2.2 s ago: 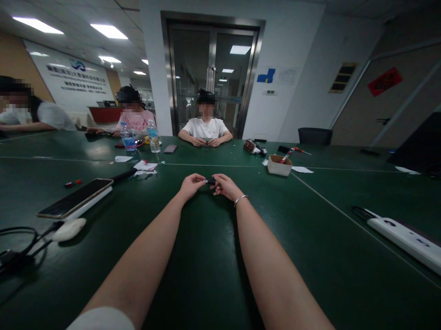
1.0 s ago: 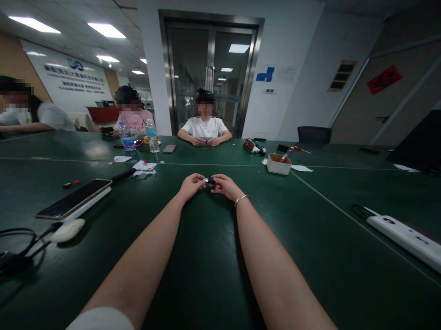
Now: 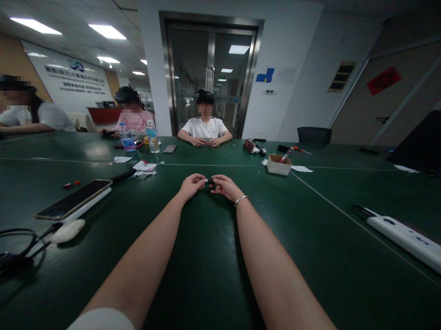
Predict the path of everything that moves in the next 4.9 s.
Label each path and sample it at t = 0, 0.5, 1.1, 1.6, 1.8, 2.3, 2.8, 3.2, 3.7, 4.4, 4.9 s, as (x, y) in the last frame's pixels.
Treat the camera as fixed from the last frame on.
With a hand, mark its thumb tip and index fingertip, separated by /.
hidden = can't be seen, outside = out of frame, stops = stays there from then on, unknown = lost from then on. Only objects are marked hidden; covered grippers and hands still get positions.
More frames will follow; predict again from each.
left hand: (207, 181)/(205, 179) (205, 178)/(204, 184) (204, 176)/(202, 185) (203, 176)/(201, 187) (203, 176)/(200, 187) (204, 176)/(200, 187) (209, 181)/(208, 180) (209, 181)/(206, 185) (209, 180)/(205, 187) (207, 179)/(207, 180) (205, 178)/(207, 180)

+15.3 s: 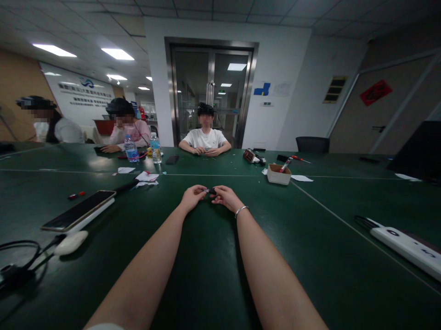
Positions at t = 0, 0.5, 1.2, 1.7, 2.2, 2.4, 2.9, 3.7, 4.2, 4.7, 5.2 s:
left hand: (207, 193)/(207, 190) (203, 187)/(203, 190) (206, 189)/(205, 195) (205, 188)/(204, 198) (204, 188)/(202, 199) (205, 188)/(203, 199) (207, 191)/(205, 194) (205, 186)/(205, 189) (205, 188)/(205, 187) (205, 190)/(206, 187) (209, 193)/(209, 188)

